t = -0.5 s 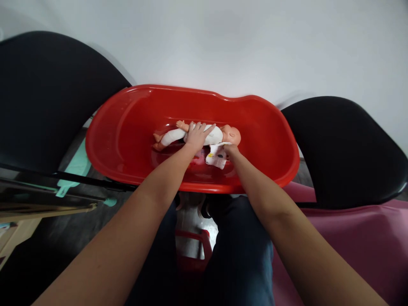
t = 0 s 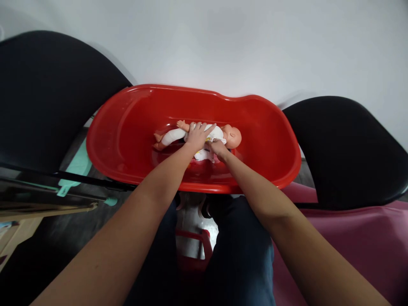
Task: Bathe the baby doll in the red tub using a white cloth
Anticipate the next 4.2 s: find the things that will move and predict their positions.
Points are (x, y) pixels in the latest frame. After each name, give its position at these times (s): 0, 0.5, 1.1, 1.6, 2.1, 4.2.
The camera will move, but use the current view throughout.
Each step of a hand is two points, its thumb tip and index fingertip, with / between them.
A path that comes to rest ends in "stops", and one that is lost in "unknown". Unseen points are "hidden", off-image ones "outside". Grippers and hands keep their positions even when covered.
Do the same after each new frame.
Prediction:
white cloth with yellow print: (207, 150) (209, 146) (209, 142) (209, 144) (208, 139) (194, 140)
left hand: (208, 140)/(214, 124) (210, 145)/(214, 125) (205, 137)/(214, 126) (203, 136)/(214, 125) (203, 133)/(212, 120) (187, 137)/(193, 135)
right hand: (230, 169)/(225, 159) (206, 142)/(205, 143) (220, 132)/(215, 129) (214, 138)/(217, 127) (217, 135)/(217, 129) (217, 136)/(218, 131)

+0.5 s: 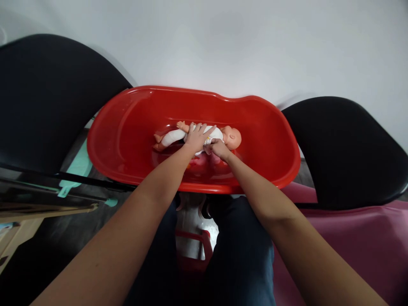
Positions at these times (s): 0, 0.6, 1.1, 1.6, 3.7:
white cloth with yellow print: (208, 146) (209, 143) (209, 144) (208, 139) (194, 141)
left hand: (210, 146)/(214, 126) (204, 138)/(214, 127) (203, 137)/(214, 126) (203, 133)/(212, 121) (187, 138)/(193, 136)
right hand: (206, 143)/(205, 144) (219, 132)/(215, 129) (214, 139)/(217, 128) (216, 136)/(217, 129) (217, 137)/(218, 132)

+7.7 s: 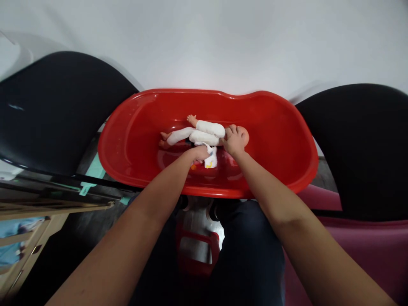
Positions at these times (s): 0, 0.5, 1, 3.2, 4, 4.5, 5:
white cloth with yellow print: hidden hidden (179, 135) (189, 147) (215, 130) (194, 126) (172, 136)

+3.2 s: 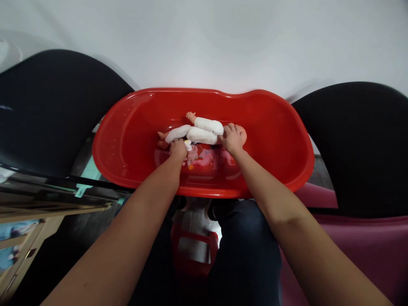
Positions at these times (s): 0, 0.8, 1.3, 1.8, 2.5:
white cloth with yellow print: (187, 147) (212, 129) (191, 126) (169, 136) (167, 143)
left hand: (188, 146)/(185, 142) (211, 132)/(218, 127) (185, 129)/(187, 124) (168, 135)/(163, 133) (163, 142)/(160, 140)

